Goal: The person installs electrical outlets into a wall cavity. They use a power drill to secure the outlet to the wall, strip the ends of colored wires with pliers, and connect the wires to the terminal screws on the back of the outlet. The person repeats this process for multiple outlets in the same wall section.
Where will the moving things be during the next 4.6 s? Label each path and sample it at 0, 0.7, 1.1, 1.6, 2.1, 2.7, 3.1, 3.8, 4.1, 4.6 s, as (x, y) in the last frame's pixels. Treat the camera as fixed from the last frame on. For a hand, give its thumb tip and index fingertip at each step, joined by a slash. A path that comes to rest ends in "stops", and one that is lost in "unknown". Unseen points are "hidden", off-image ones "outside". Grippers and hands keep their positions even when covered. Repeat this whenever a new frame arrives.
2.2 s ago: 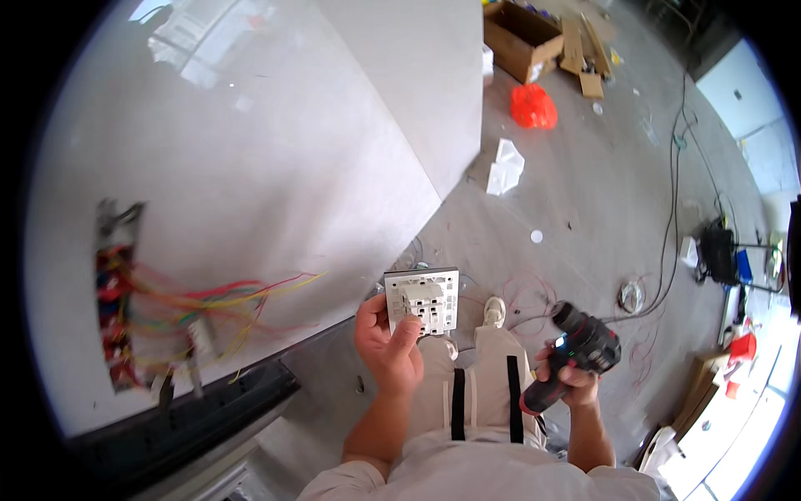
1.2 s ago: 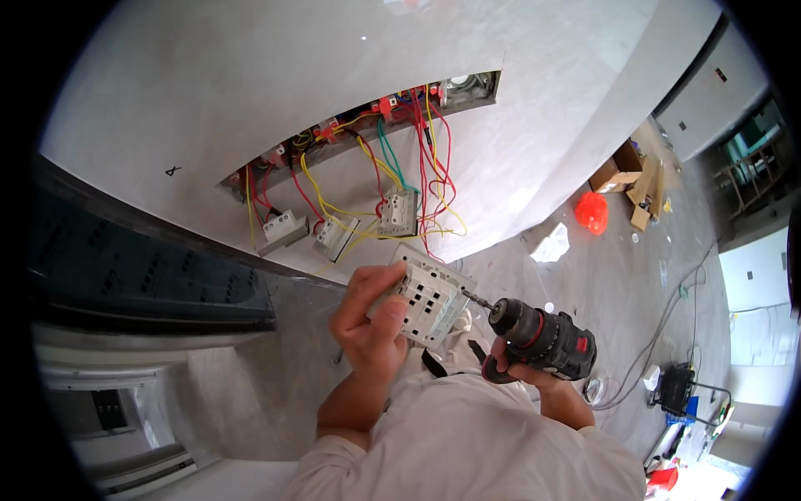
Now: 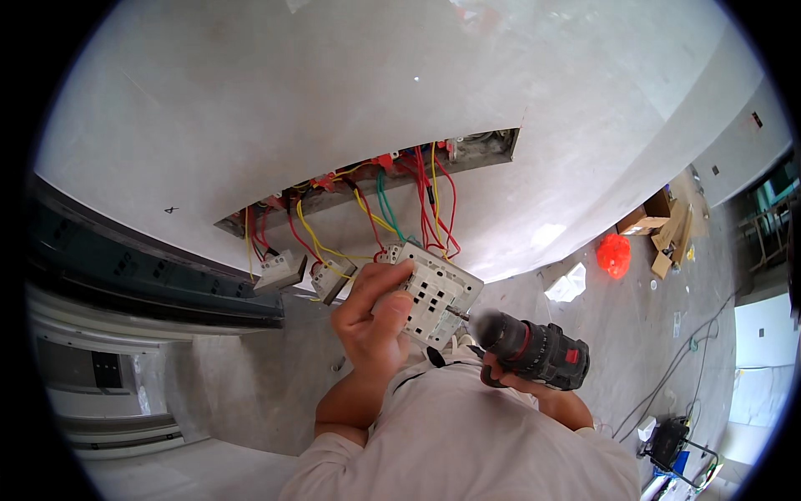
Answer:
black and red cordless drill: (536, 352) (547, 355) (548, 355) (551, 361) (547, 365) (554, 367) (553, 369) (538, 372) (547, 368) (547, 376)
square switch module with white back and dark gray face: (434, 296) (458, 309) (460, 311) (447, 307) (458, 317) (465, 324) stops
left hand: (403, 302)/(402, 266) (433, 316)/(428, 282) (437, 319)/(431, 284) (417, 310)/(414, 278) (435, 324)/(432, 295) (447, 335)/(439, 303) (445, 333)/(439, 301) (432, 323)/(429, 295) (437, 325)/(435, 294) (440, 328)/(439, 297)
right hand: (491, 376)/(487, 360) (503, 380)/(505, 365) (505, 379)/(506, 365) (510, 385)/(506, 369) (507, 390)/(510, 378) (512, 393)/(513, 384) (510, 395)/(509, 379) (499, 399)/(495, 387) (500, 393)/(502, 384) (506, 403)/(508, 391)

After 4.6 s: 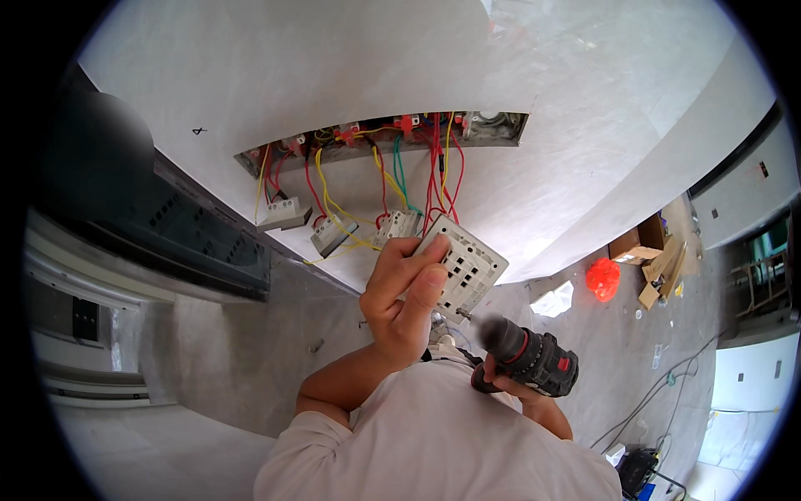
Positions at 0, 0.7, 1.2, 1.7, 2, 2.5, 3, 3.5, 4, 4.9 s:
black and red cordless drill: (531, 358) (550, 359) (567, 349) (527, 371) (540, 368) (542, 362) (536, 362) (537, 363) (542, 362) (530, 367)
square switch module with white back and dark gray face: (461, 268) (461, 244) (484, 279) (488, 264) (491, 269) (491, 263) (484, 267) (490, 267) (491, 267) (496, 268)
left hand: (436, 273)/(439, 244) (422, 238)/(435, 212) (460, 297)/(457, 260) (475, 307)/(472, 239) (484, 320)/(473, 250) (489, 315)/(472, 245) (485, 315)/(474, 250) (492, 317)/(482, 251) (489, 317)/(481, 249) (483, 314)/(479, 253)
right hand: (486, 382)/(490, 369) (491, 360)/(497, 339) (510, 369)/(523, 331) (490, 361)/(486, 357) (486, 368)/(488, 357) (491, 371)/(493, 354) (483, 378)/(492, 364) (485, 376)/(495, 360) (499, 384)/(499, 361) (479, 375)/(486, 368)

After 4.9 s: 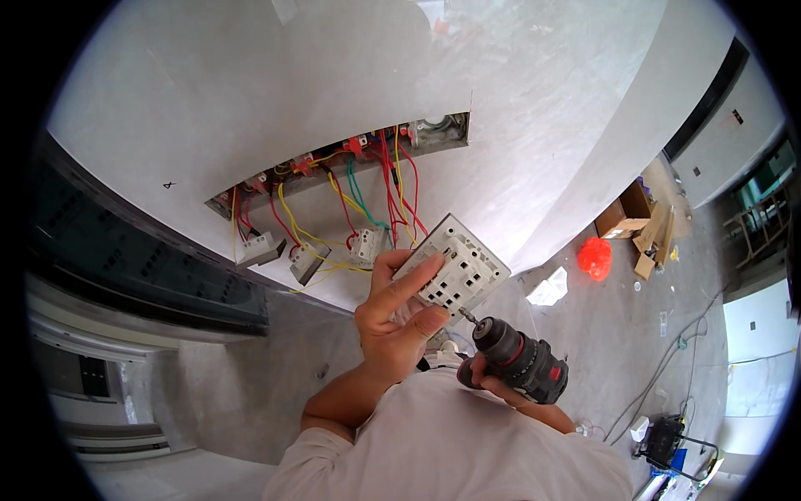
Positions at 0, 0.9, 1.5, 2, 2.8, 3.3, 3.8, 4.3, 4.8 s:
black and red cordless drill: (519, 359) (526, 363) (520, 366) (518, 365) (515, 367) (547, 327) (527, 322) (522, 311) (548, 307)
square switch module with white back and dark gray face: (453, 269) (461, 273) (453, 263) (457, 273) (458, 269) (397, 257) (446, 339) (434, 307) (462, 286)
left hand: (448, 317)/(433, 259) (455, 321)/(443, 263) (435, 298)/(427, 247) (445, 311)/(437, 264) (445, 306)/(434, 261) (372, 291)/(347, 239) (429, 301)/(452, 302) (419, 271)/(440, 276) (405, 250)/(391, 230)
right hand: (469, 375)/(475, 368) (476, 380)/(482, 367) (472, 377)/(470, 367) (474, 386)/(477, 380) (467, 382)/(470, 368) (527, 348)/(516, 309) (479, 379)/(488, 314) (460, 350)/(493, 277) (483, 325)/(544, 257)

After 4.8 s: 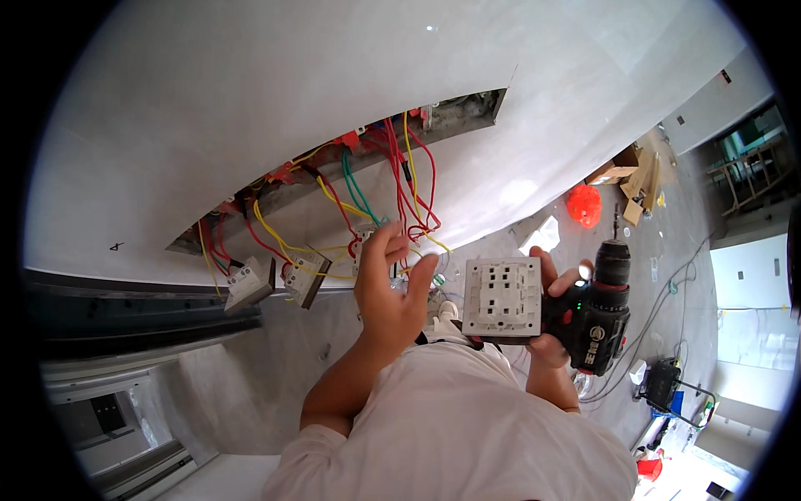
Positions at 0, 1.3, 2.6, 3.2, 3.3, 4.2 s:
black and red cordless drill: (596, 318) (567, 261) (583, 308) (582, 304) (582, 303) (589, 266)
square switch module with white back and dark gray face: (502, 297) (477, 277) (392, 235) (400, 235) (403, 235) (478, 271)
left hand: (429, 258)/(407, 234) (443, 283)/(440, 231) (392, 229)/(425, 204) (384, 232)/(439, 212) (390, 233)/(443, 214) (449, 266)/(474, 252)
right hand: (533, 343)/(585, 257) (524, 308)/(541, 219) (527, 338)/(551, 276) (538, 338)/(549, 272) (537, 341)/(548, 274) (518, 275)/(540, 230)

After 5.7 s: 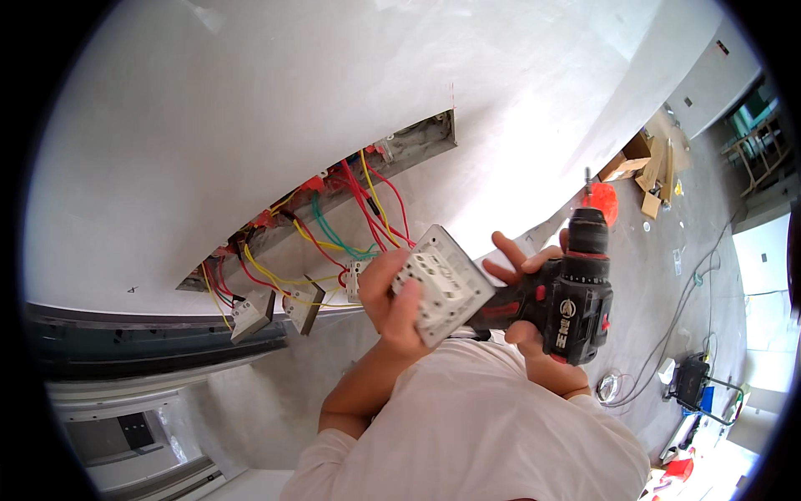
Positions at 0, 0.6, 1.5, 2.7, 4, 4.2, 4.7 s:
black and red cordless drill: (573, 294) (552, 312) (589, 306) (580, 299) (534, 285) (536, 284) (523, 300)
square switch module with white back and dark gray face: (442, 284) (458, 275) (497, 263) (503, 254) (446, 238) stops
yellow wire: (380, 213) (380, 213) (386, 223) (368, 236) (368, 178) stops
red wire: (363, 203) (363, 203) (363, 203) (363, 203) (353, 220) (341, 225) (355, 215)
left hand: (450, 284)/(411, 281) (456, 284)/(448, 276) (401, 250)/(384, 243) (376, 264)/(374, 258) (374, 257)/(375, 246) (365, 262)/(363, 254) (389, 250)/(386, 246)
right hand: (512, 339)/(545, 244) (470, 360)/(524, 255) (504, 328)/(596, 242) (514, 314)/(588, 236) (455, 304)/(530, 210) (450, 303)/(528, 212) (440, 300)/(499, 250)

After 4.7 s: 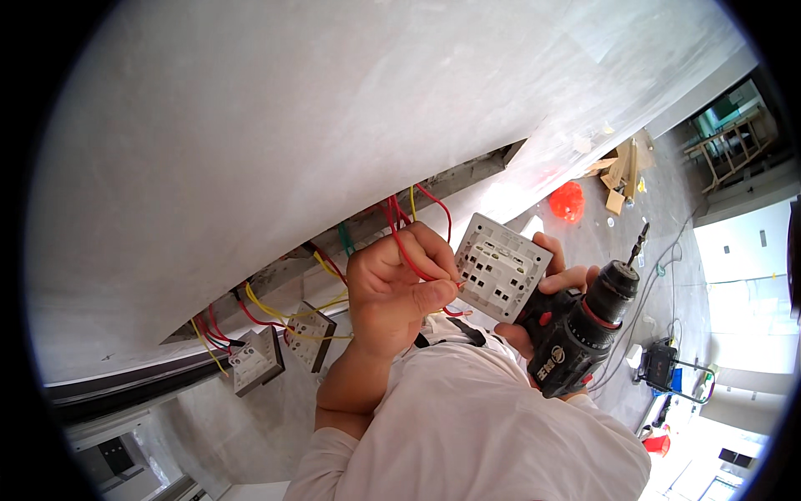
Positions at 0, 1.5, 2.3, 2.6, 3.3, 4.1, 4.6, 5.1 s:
black and red cordless drill: (581, 333) (569, 317) (502, 369) (500, 379) (484, 365) (464, 373) stops
square switch module with white back and dark gray face: (499, 268) (479, 278) (485, 249) (489, 243) (479, 238) (460, 252) stops
red wire: (404, 250) (407, 253) (420, 225) (422, 227) (414, 233) (398, 250) stops
left hand: (448, 291)/(440, 285) (441, 277)/(460, 270) (449, 231)/(464, 222) (455, 238)/(466, 222) (439, 236)/(450, 227) (426, 253)/(431, 243) (432, 257)/(435, 247) (437, 257)/(437, 247)
right hand: (496, 337)/(556, 286) (489, 346)/(529, 282) (477, 377)/(501, 319) (481, 385)/(501, 322) (465, 388)/(482, 317) (449, 396)/(463, 325) (451, 395)/(465, 324) (453, 386)/(472, 320)

